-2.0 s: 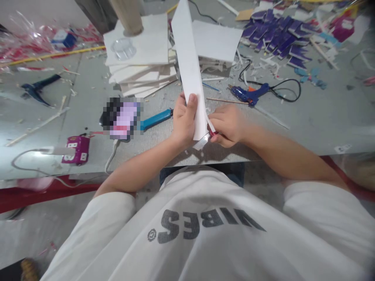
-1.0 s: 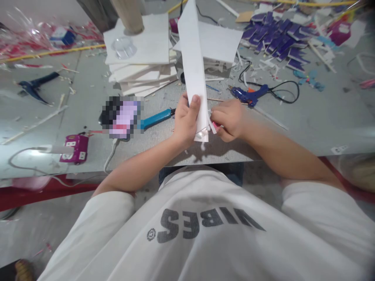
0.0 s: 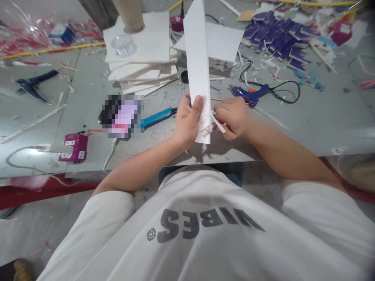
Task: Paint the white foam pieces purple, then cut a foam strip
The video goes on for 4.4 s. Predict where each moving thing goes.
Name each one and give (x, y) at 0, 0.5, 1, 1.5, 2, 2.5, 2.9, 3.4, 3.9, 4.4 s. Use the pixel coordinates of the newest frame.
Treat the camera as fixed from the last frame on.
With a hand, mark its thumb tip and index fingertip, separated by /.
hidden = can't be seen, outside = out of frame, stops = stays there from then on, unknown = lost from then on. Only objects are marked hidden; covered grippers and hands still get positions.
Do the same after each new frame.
long white foam strip: (198, 69) (200, 67) (205, 71) (208, 71) (213, 75) (209, 77) (213, 76) (218, 80) (220, 82) (223, 88)
pink utility knife: (218, 122) (218, 121) (221, 115) (219, 120) (231, 103) (219, 116) (228, 103) (227, 106) (229, 103) (238, 91)
left hand: (202, 85)/(199, 97) (204, 86)/(200, 96) (209, 89)/(204, 97) (210, 92)/(206, 99) (211, 97)/(207, 101) (210, 96)/(205, 100) (213, 96)/(207, 99) (219, 100)/(210, 103) (223, 102)/(212, 105) (223, 104)/(214, 106)
right hand: (213, 131)/(211, 122) (212, 128)/(212, 122) (216, 124)/(216, 116) (211, 127)/(212, 119) (224, 112)/(223, 106) (212, 125)/(213, 116) (224, 112)/(223, 108) (224, 113)/(222, 108) (225, 110)/(226, 107) (234, 99)/(233, 98)

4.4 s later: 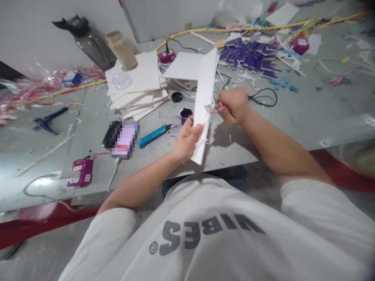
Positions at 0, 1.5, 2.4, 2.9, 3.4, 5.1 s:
long white foam strip: (204, 105) (192, 118) (136, 106) (172, 110) (190, 116) (195, 118)
pink utility knife: (220, 105) (205, 126) (208, 116) (204, 125) (201, 130) (209, 120)
left hand: (206, 118)/(201, 119) (189, 108)/(191, 122) (130, 100)/(127, 103) (168, 99)/(170, 104) (185, 104)/(190, 121) (193, 112)/(192, 124)
right hand: (216, 112)/(217, 110) (199, 133)/(202, 128) (205, 122)/(209, 121) (199, 131)/(204, 129) (195, 137)/(199, 132) (203, 129)/(205, 121)

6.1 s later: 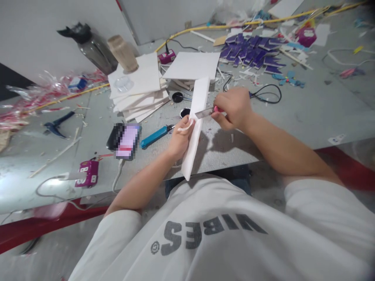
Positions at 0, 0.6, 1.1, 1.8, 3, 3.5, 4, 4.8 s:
long white foam strip: (196, 125) (189, 139) (190, 144) (190, 144) (191, 145) stops
pink utility knife: (216, 110) (202, 129) (203, 127) (204, 128) (203, 132) (209, 117) (206, 125) (208, 121)
left hand: (197, 115)/(194, 125) (190, 108)/(189, 118) (191, 113)/(190, 121) (191, 117)/(191, 120) (193, 119)/(192, 119) (189, 121)/(191, 123) (194, 121)/(193, 122) (197, 124)/(196, 125)
right hand: (209, 117)/(212, 111) (197, 136)/(200, 130) (198, 134)/(203, 129) (198, 135)/(202, 129) (199, 139)/(199, 132) (205, 124)/(209, 121) (200, 134)/(203, 127) (201, 130)/(204, 124)

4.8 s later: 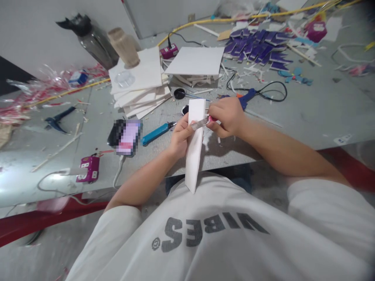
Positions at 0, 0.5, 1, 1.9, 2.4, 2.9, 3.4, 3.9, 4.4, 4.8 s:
pink utility knife: (211, 119) (214, 112) (216, 110) (205, 133) (205, 135) (207, 131) (210, 122) (204, 132) (207, 125) (207, 128)
right hand: (203, 128)/(207, 122) (209, 119)/(211, 116) (209, 121)/(212, 114) (200, 141)/(202, 132) (199, 142)/(204, 133) (202, 139)/(205, 128) (205, 131)/(207, 122) (200, 139)/(202, 130) (203, 134)/(205, 126) (201, 136)/(203, 127)

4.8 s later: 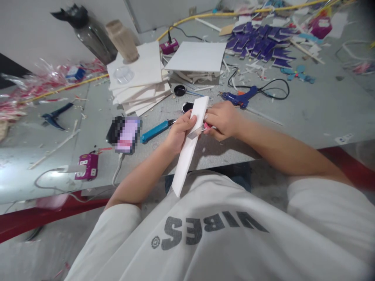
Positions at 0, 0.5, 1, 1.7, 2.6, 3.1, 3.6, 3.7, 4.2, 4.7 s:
pink utility knife: (207, 126) (209, 120) (212, 115) (223, 101) (217, 110) (226, 98) (213, 116) (215, 112) (221, 97) (212, 100)
right hand: (201, 134)/(203, 124) (205, 128)/(207, 120) (206, 122)/(210, 115) (218, 110)/(220, 104) (210, 117)/(214, 112) (218, 105)/(220, 104) (202, 123)/(209, 117) (204, 120)/(211, 115) (215, 101)/(215, 102) (203, 104)/(215, 107)

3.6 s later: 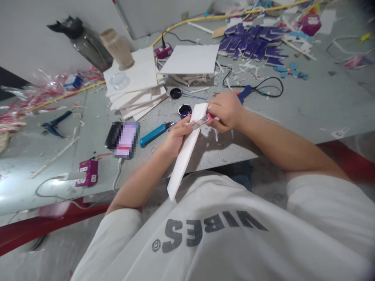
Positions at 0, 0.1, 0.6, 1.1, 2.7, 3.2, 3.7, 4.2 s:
long white foam strip: (187, 150) (188, 150) (185, 149) hidden (71, 178) (148, 154) (172, 148) (192, 138)
pink utility knife: (209, 117) (211, 113) (216, 98) (207, 102) (259, 150) (323, 156) (221, 109) hidden
right hand: (198, 124)/(206, 118) (200, 121)/(207, 116) (210, 103)/(211, 103) (199, 106)/(211, 108) (255, 148)/(247, 135) (308, 156)/(299, 148) (203, 113)/(211, 117) unknown

